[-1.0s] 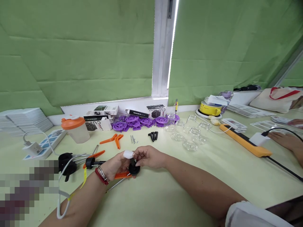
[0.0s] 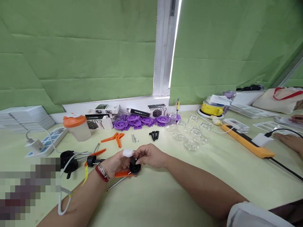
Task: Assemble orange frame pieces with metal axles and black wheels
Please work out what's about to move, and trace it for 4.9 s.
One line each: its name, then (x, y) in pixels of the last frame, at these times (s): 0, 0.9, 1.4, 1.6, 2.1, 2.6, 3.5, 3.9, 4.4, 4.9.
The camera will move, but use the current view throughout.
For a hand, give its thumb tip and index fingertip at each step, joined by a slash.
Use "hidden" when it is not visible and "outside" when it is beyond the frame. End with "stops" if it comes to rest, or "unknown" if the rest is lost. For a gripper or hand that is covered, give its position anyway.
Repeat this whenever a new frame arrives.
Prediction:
black wheel assembly with orange lever and metal rod: (134, 167) (134, 168) (134, 167) (134, 167) (136, 164) (132, 144) (110, 158) (109, 160) (99, 156) (99, 156)
left hand: (134, 153)/(137, 163) (134, 153)/(136, 161) (135, 152)/(138, 162) (135, 152)/(140, 161) (131, 144)/(144, 152) (145, 174)/(132, 137) (103, 149)/(102, 146) (101, 150)/(101, 149) (110, 145)/(109, 143) (111, 138)/(113, 138)
right hand: (137, 164)/(136, 160) (138, 163)/(136, 161) (138, 164)/(137, 159) (138, 164)/(136, 159) (137, 154)/(139, 154) (135, 159)/(140, 166) (139, 156)/(137, 151) (140, 156)/(138, 154) (141, 157)/(144, 159) (142, 157)/(145, 159)

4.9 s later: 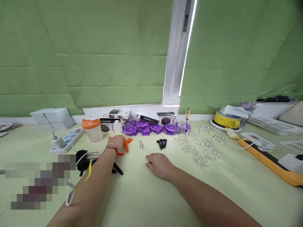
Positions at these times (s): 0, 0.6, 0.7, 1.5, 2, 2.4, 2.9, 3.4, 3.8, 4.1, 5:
orange L-shaped frame piece: (124, 140) (123, 138) (124, 136) (145, 158) (144, 161) (144, 161) (144, 160) (146, 160) (151, 153) (154, 156) (153, 151)
black wheel with metal rod: (83, 164) (83, 164) (83, 164) hidden hidden hidden hidden (96, 151) (123, 171) (132, 171) (139, 154)
left hand: (121, 141)/(122, 142) (121, 142)/(122, 140) (122, 140)/(124, 138) (94, 153)/(99, 153) (93, 155)/(95, 157) (93, 155)/(95, 156) (94, 152)/(98, 151) (100, 147)/(105, 143) (140, 157)/(143, 157) (148, 162)/(150, 163) (148, 158)/(143, 149)
right hand: (148, 164)/(151, 167) (148, 164)/(151, 167) (147, 163)/(148, 165) (147, 151)/(146, 156) (146, 152)/(146, 157) (146, 153)/(146, 158) (146, 153)/(146, 158) (147, 151)/(146, 156) (152, 145)/(148, 152) (149, 153)/(145, 154) (150, 151)/(147, 150)

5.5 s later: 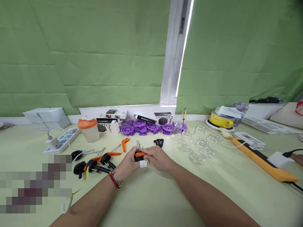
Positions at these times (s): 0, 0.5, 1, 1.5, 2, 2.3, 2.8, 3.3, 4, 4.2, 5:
orange L-shaped frame piece: (142, 154) (138, 150) (128, 141) (126, 140) (133, 144) (142, 149) (151, 160) (145, 159) (139, 160) (140, 159) (143, 153)
black wheel with metal rod: (139, 157) (133, 154) (125, 147) (123, 146) (130, 149) (137, 154) (146, 164) (145, 164) (141, 163) stops
short metal axle pin: hidden hidden (140, 145) (137, 144) (136, 164) (140, 160) (148, 151) hidden hidden hidden hidden
left hand: (149, 163)/(144, 154) (133, 145)/(136, 147) (123, 140)/(128, 140) (119, 138)/(125, 140) (127, 141)/(133, 141) (135, 145)/(142, 146) (145, 153)/(152, 156) (144, 152)/(148, 162) (140, 149)/(148, 150) (138, 148)/(146, 148) (143, 169)/(149, 161)
right hand: (144, 156)/(137, 152) (151, 146)/(149, 143) (144, 150)/(141, 151) (138, 152)/(139, 154) (141, 176)/(140, 178) (136, 183)/(132, 185) (150, 144)/(151, 144) (146, 155)/(143, 156) (143, 166)/(136, 160) (144, 166)/(136, 160) (147, 168)/(139, 162)

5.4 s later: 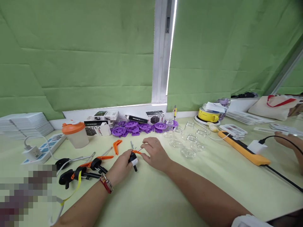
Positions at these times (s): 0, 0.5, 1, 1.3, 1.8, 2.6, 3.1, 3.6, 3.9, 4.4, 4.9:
orange L-shaped frame piece: (137, 152) (135, 151) (134, 151) (131, 145) (137, 146) (132, 148) (128, 146) (126, 142) (125, 144) stops
black wheel with metal rod: (133, 158) (132, 157) (133, 157) (127, 152) (134, 153) (130, 159) (126, 157) (124, 154) (125, 155) (124, 153) (124, 153)
short black plastic tube: (155, 142) (155, 142) (155, 142) (155, 142) (155, 142) (153, 141) (157, 140) (147, 148) (143, 153) (141, 155) (141, 156)
left hand: (136, 160)/(137, 155) (138, 158)/(135, 158) (139, 157)/(139, 156) (134, 153)/(133, 151) (129, 147)/(139, 150) (133, 150)/(130, 155) (129, 148)/(127, 151) (126, 146)/(125, 148) (127, 146)/(126, 149) (131, 149)/(128, 149) (133, 158)/(128, 150)
right hand: (142, 154)/(140, 149) (137, 165)/(136, 149) (138, 163)/(135, 150) (137, 158)/(138, 154) (139, 157)/(138, 159) (151, 140)/(149, 141) (159, 144)/(157, 143) (149, 150)/(143, 148) (146, 155)/(140, 154) (145, 157)/(138, 156) (144, 157)/(138, 156)

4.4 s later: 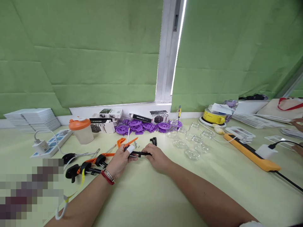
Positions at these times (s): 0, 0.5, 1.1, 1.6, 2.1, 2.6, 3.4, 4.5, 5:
black wheel with metal rod: (128, 151) (127, 150) (129, 151) (130, 148) (132, 143) (135, 145) (137, 150) (138, 152) (138, 154)
short black plastic tube: (144, 154) (145, 154) (144, 155) (143, 157) (141, 158) (142, 165) stops
left hand: (135, 147)/(132, 147) (136, 156)/(131, 148) (137, 156)/(133, 148) (132, 150)/(128, 142) (143, 160)/(132, 135) (143, 170)/(136, 138) (145, 170)/(141, 141) (145, 170)/(143, 143) (146, 172)/(143, 145)
right hand: (148, 156)/(141, 155) (147, 156)/(141, 155) (148, 157)/(141, 156) (144, 160)/(139, 160) (138, 162)/(138, 162) (137, 163)/(136, 162) (138, 163)/(139, 164) stops

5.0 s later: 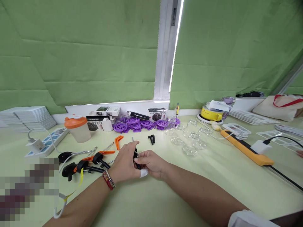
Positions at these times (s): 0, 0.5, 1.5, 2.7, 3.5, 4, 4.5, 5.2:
black wheel with metal rod: (135, 152) (136, 152) (136, 151) (130, 164) stops
short black plastic tube: (138, 165) (138, 166) (138, 165) (129, 155) (129, 155) (129, 155) stops
left hand: (143, 170)/(141, 143) (144, 173)/(141, 144) (144, 169)/(140, 142) (133, 148)/(139, 153) (133, 147)/(139, 154) (134, 147)/(140, 156) (135, 148)/(137, 158) (135, 148)/(136, 161)
right hand: (133, 161)/(137, 163) (134, 161)/(137, 163) (135, 160)/(137, 163) (140, 145)/(138, 145) (140, 143)/(139, 141) (133, 156)/(132, 153) (132, 161)/(133, 156) (133, 164)/(132, 156)

